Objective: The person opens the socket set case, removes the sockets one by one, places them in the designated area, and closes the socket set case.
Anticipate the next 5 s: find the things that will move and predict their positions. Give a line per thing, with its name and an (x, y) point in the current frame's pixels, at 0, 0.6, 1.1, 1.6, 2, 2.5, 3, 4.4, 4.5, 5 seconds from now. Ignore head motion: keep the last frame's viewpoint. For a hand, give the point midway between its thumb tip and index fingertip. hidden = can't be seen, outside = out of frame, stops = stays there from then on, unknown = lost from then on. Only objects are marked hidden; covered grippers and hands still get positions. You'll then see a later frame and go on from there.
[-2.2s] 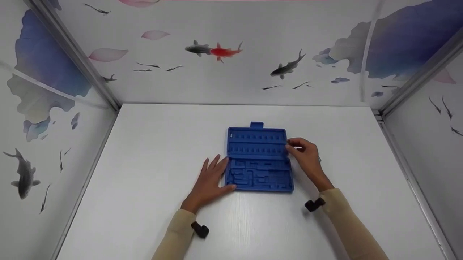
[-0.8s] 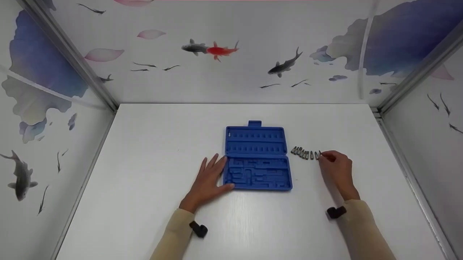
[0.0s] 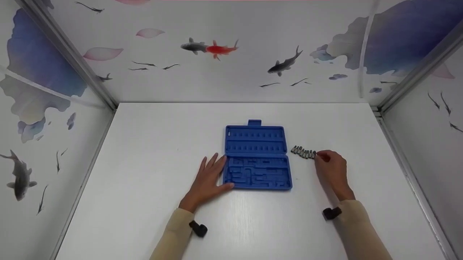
small metal socket: (229, 134) (229, 134) (229, 134) (229, 134) (229, 134) (229, 134) (229, 134) (229, 132) (229, 132) (237, 127)
right hand: (319, 155) (312, 151) (278, 147) (258, 141) (244, 139) (235, 135) (233, 133) (233, 134) (232, 134) (241, 129)

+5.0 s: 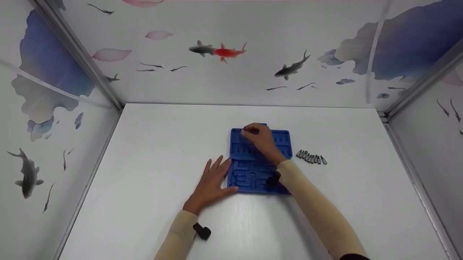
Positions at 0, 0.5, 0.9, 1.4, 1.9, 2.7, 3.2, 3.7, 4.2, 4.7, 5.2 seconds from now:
small metal socket: (243, 130) (276, 141) (300, 151) (330, 160) (329, 159) (324, 160) hidden hidden hidden hidden hidden
right hand: (246, 132) (278, 143) (304, 153) (331, 160) (332, 162) (328, 162) (316, 155) (298, 145) (291, 134) stops

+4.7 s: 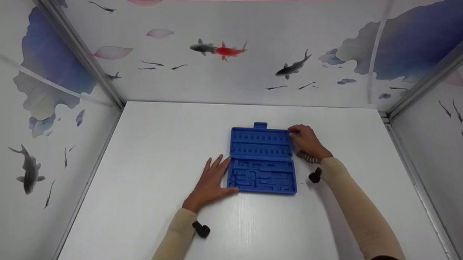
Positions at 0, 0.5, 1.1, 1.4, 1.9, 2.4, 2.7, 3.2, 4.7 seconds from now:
right hand: (292, 133) (292, 131) (298, 129) (300, 131) (301, 138) (303, 146) (302, 152) (300, 159) (295, 172)

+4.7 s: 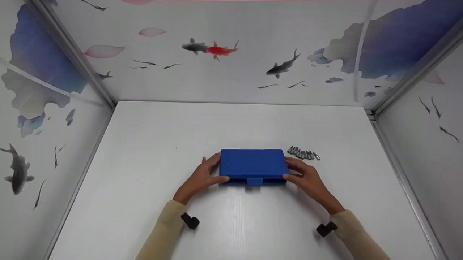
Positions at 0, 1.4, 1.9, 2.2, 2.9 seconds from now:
right hand: (286, 167) (274, 177) (261, 178) stops

